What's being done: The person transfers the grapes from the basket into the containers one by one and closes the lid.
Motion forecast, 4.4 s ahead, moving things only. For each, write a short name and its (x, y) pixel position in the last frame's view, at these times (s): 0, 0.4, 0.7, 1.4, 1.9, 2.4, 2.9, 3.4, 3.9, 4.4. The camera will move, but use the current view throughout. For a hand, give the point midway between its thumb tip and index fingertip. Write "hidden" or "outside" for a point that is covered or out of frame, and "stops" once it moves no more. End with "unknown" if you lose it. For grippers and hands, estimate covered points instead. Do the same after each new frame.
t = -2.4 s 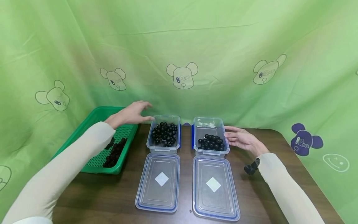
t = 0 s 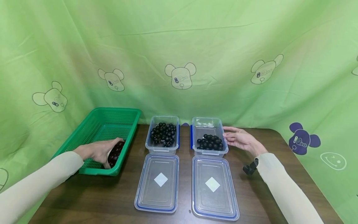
bunch of red grapes: (115, 154) (115, 154) (115, 155) (114, 155) (113, 155) (112, 155) (109, 150) (105, 135) (100, 119) (102, 104)
left hand: (128, 155) (127, 156) (127, 157) (125, 159) (121, 158) (119, 156) (116, 151) (112, 137) (105, 121) (108, 107)

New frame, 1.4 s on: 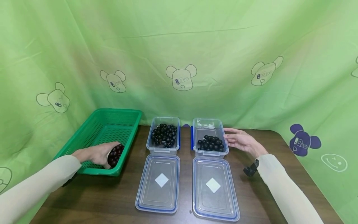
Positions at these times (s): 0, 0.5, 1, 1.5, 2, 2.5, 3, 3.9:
bunch of red grapes: (115, 156) (114, 156) (113, 155) (111, 151) (106, 136) (102, 119) (104, 105) (133, 93)
left hand: (126, 160) (123, 158) (121, 157) (117, 152) (114, 138) (107, 122) (110, 108) (141, 95)

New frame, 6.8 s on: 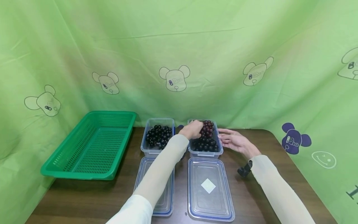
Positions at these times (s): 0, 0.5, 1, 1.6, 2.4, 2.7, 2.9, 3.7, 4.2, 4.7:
bunch of red grapes: (206, 129) (206, 129) (205, 129) (203, 129) (199, 129) stops
left hand: (210, 132) (208, 133) (208, 133) (205, 132) (194, 119) (185, 119) (178, 125) (192, 171) (198, 173) (199, 177)
right hand: (227, 133) (227, 133) (227, 133) (226, 133) (226, 133) (226, 134) (226, 135) (234, 153) (234, 168) (236, 181)

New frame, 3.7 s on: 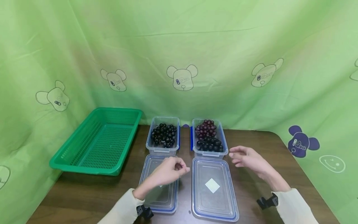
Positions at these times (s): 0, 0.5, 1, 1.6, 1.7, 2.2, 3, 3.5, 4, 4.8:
clear plastic lid with blue seal: (213, 187) (213, 187) (213, 187) (215, 189) (216, 189) (217, 180) (214, 150) (215, 139) (213, 132) (211, 131)
left hand: (197, 171) (203, 173) (204, 176) (204, 180) (206, 181) (205, 171) (203, 142) (206, 132) (205, 126) (204, 127)
right hand: (239, 154) (239, 169) (241, 182) (242, 182) (243, 182) (243, 173) (238, 143) (237, 134) (236, 129) (235, 129)

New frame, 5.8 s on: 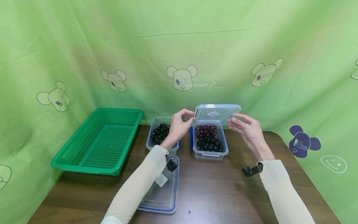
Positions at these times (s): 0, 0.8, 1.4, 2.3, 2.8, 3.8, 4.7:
clear plastic lid with blue seal: (216, 113) (211, 130) (210, 130) (210, 131) stops
left hand: (205, 116) (205, 127) (205, 129) (206, 131) (206, 133) (207, 135) (205, 132)
right hand: (241, 117) (234, 129) (232, 130) (232, 131) (232, 134) stops

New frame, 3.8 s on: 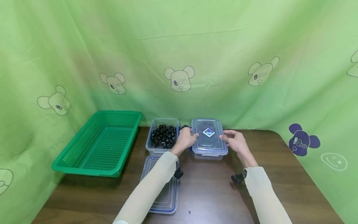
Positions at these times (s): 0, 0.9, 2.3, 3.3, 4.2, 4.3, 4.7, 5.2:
right hand: (232, 134) (231, 134) (231, 135) (235, 137) (232, 137) (232, 137) (232, 136) (222, 128)

